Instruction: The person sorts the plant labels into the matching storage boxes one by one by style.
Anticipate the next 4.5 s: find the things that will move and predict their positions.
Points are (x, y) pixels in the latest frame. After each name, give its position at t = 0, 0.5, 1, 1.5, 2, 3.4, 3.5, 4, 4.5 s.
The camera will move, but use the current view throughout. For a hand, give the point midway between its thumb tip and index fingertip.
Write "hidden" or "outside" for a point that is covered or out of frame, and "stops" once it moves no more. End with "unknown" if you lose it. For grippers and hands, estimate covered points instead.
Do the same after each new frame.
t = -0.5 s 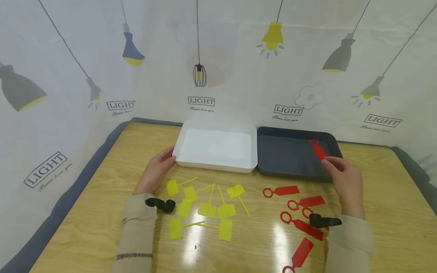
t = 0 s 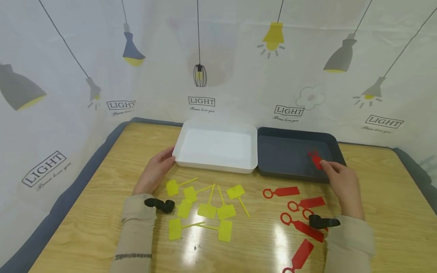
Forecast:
right hand: (319, 159) (308, 166) (305, 167) (304, 168) (304, 168) (326, 160) (327, 163) (323, 173) (316, 189)

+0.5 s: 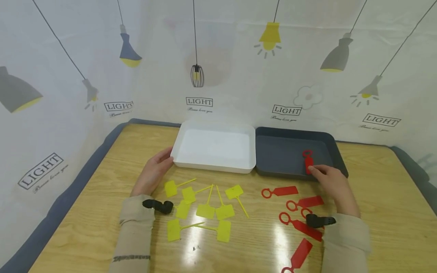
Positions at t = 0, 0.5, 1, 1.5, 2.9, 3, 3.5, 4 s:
right hand: (306, 165) (303, 167) (302, 167) (302, 167) (324, 159) (325, 162) (321, 172) (314, 188)

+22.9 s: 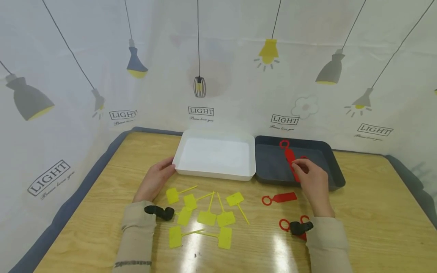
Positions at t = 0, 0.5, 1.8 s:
red ring-top plant label: (289, 154) (290, 156) (285, 163)

